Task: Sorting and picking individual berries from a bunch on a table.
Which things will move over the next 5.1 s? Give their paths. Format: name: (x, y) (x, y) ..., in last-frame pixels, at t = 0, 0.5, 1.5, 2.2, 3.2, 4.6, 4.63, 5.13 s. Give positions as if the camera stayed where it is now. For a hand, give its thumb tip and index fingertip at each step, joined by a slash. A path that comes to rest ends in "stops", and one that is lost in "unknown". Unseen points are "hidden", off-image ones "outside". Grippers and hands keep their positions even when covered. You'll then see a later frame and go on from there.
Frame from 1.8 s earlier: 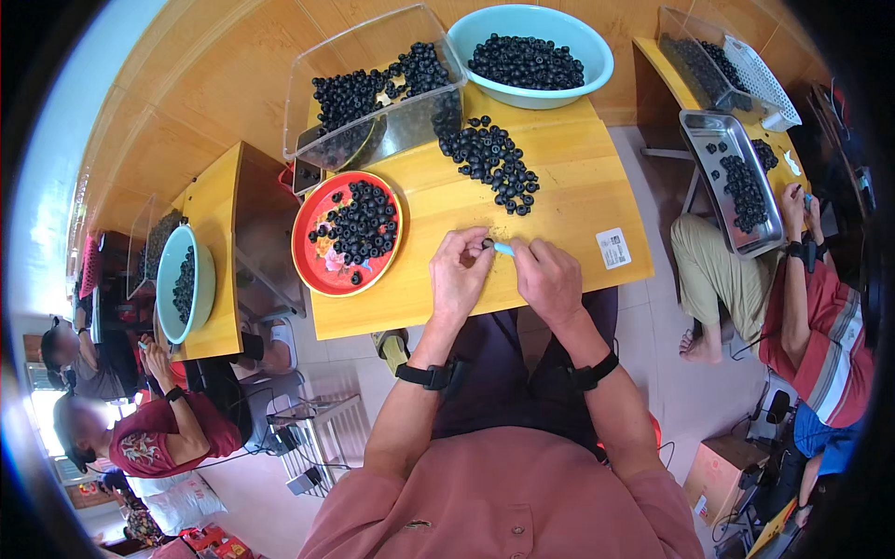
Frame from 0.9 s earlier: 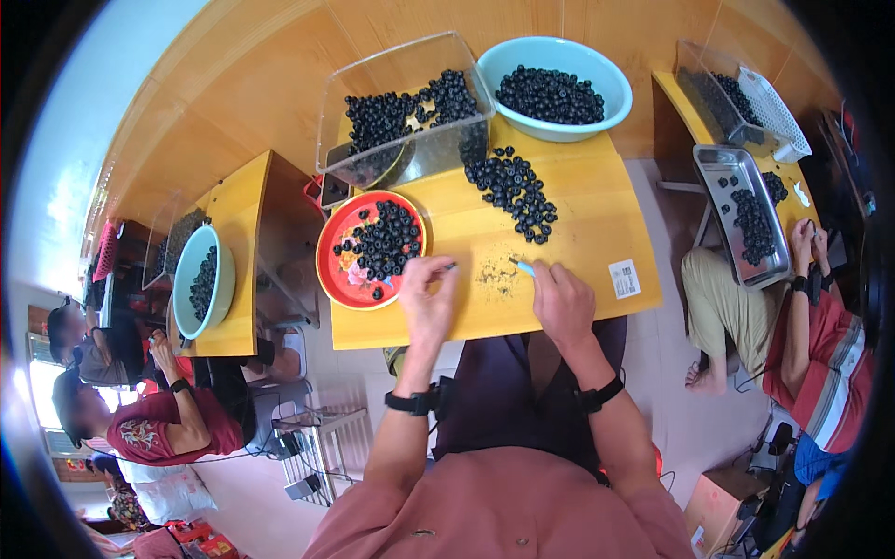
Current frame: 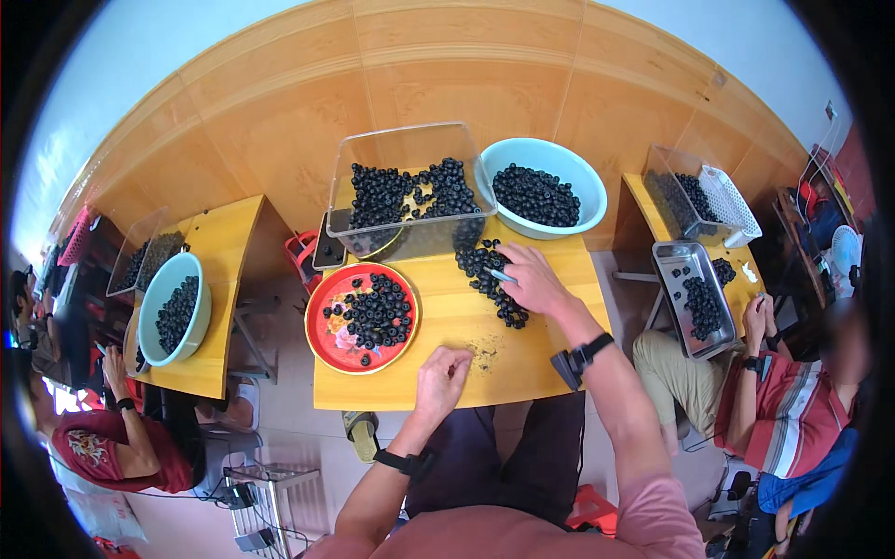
small blue craft knife: (501, 275) (491, 263) (507, 289) (558, 333) (494, 356) (500, 347) stops
pile of black berry-like beads: (491, 278) (493, 291) (474, 297) stops
left hand: (466, 360)/(468, 355) (469, 363)/(470, 358) (467, 357)/(463, 346) (480, 349)/(475, 341) (477, 355)/(474, 342) (473, 354)/(471, 343) (469, 353)/(467, 342) (423, 329)/(422, 316)
right hand: (504, 283)/(510, 279) (491, 279)/(490, 279) (498, 294)/(493, 286) (553, 327)/(543, 337) (505, 362)/(507, 353) (513, 358)/(513, 350) stops

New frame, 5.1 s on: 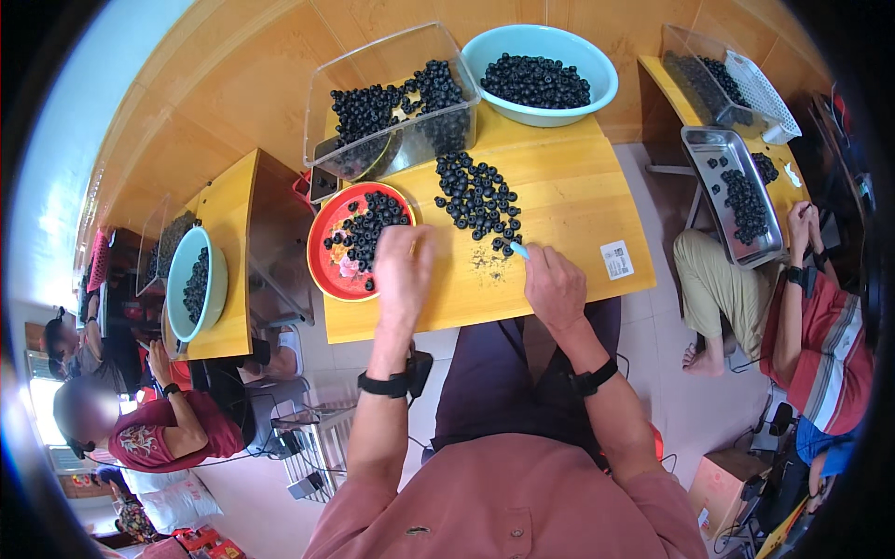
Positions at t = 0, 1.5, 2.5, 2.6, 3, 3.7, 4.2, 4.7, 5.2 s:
small blue craft knife: (520, 250) (506, 265) (516, 254) (515, 253) (520, 256) (512, 262) (505, 268) (509, 259) (512, 259)
black berry-like bead: hidden hidden (461, 223) (461, 224) (472, 242) (484, 260) stops
left hand: (426, 242)/(422, 229) (494, 269)/(486, 250) (433, 237)/(434, 221) (456, 235)/(458, 222) (475, 248)/(468, 238) (488, 266)/(482, 252) stops
right hand: (532, 257)/(533, 252) (521, 271)/(520, 261) (529, 259)/(529, 255) (528, 259)/(529, 255) (530, 261)/(531, 255) (526, 266)/(525, 260) (520, 273)/(517, 263) (525, 265)/(523, 255) (526, 264)/(525, 258)

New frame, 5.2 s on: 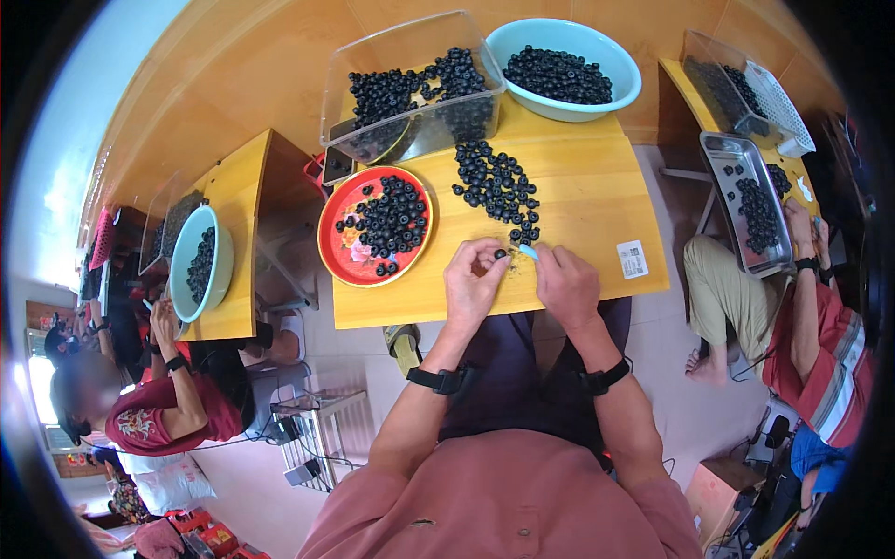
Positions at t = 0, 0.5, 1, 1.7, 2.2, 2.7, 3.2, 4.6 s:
left hand: (505, 258)/(501, 248) (500, 256)/(495, 247) (505, 259)/(498, 247) (500, 258)/(494, 246) (420, 226)/(415, 214) (515, 244)/(510, 230) (507, 254)/(498, 241) (468, 247)/(464, 239)

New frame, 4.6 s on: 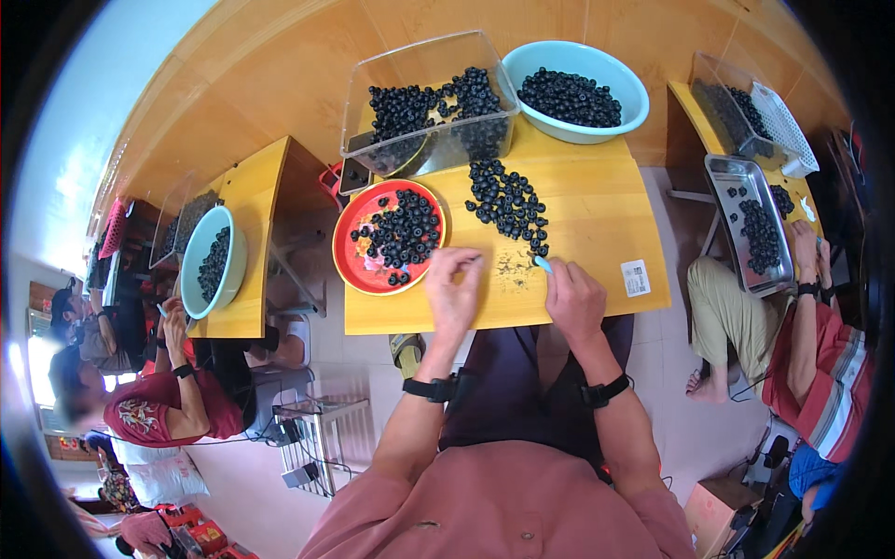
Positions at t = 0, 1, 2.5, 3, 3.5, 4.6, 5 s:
left hand: (474, 260)/(471, 252) (517, 265)/(513, 256) (516, 271)/(510, 256) (518, 273)/(514, 262) (519, 270)/(514, 255) (515, 274)/(510, 256) (516, 271)/(505, 255)

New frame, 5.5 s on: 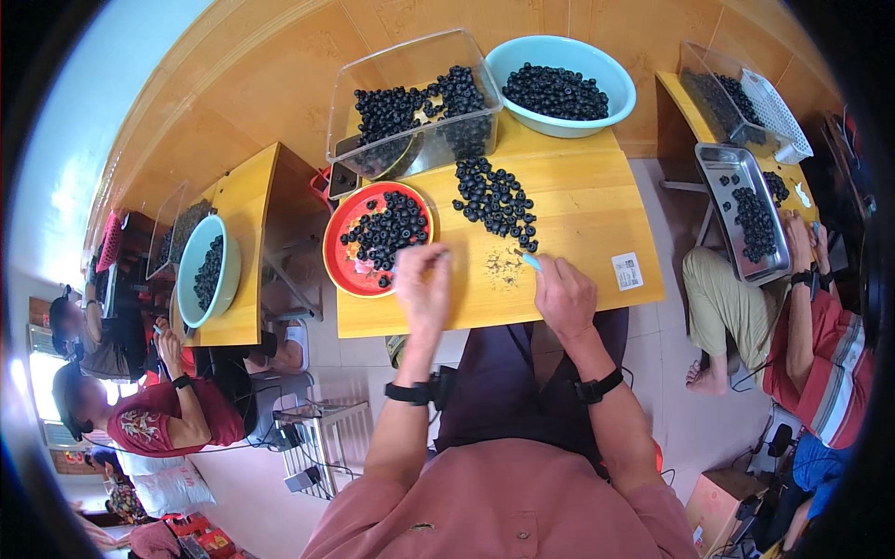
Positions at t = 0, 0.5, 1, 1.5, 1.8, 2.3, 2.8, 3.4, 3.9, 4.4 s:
black berry-like bead: hidden hidden (493, 245) (498, 248) (505, 260) (507, 263) (510, 264) (500, 260) hidden hidden
left hand: (445, 256)/(440, 248) (493, 237)/(491, 219) (489, 252)/(492, 234) (501, 254)/(499, 241) (507, 267)/(502, 253) (507, 270)/(502, 251) (512, 271)/(502, 252) (502, 265)/(500, 254) (472, 256)/(468, 248) (498, 240)/(496, 229)

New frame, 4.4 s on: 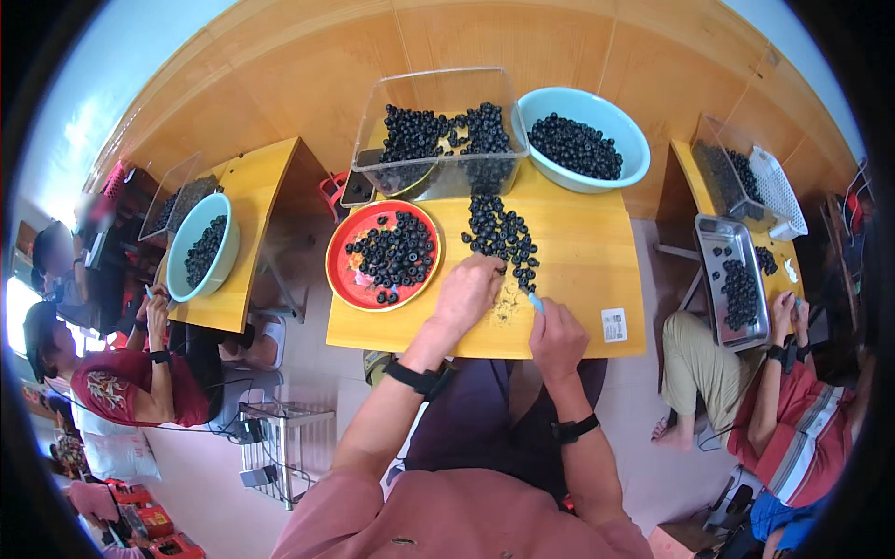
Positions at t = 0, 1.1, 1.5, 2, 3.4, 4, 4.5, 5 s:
small blue craft knife: (536, 302) (532, 303) (518, 309) (517, 305) (547, 300) (538, 299) (523, 305) (517, 310)
black berry-like bead: (501, 270) (501, 299) (502, 300) (503, 299) hidden hidden hidden hidden
black berry-like bead: hidden hidden hidden hidden (527, 287) (495, 289) (501, 299) (502, 301)
left hand: (498, 277)/(498, 266) (503, 308)/(502, 295) (503, 309)/(502, 290) (504, 307)/(500, 289) (530, 297)/(528, 279) (499, 297)/(499, 281) (502, 305)/(503, 284) (502, 309)/(501, 287)

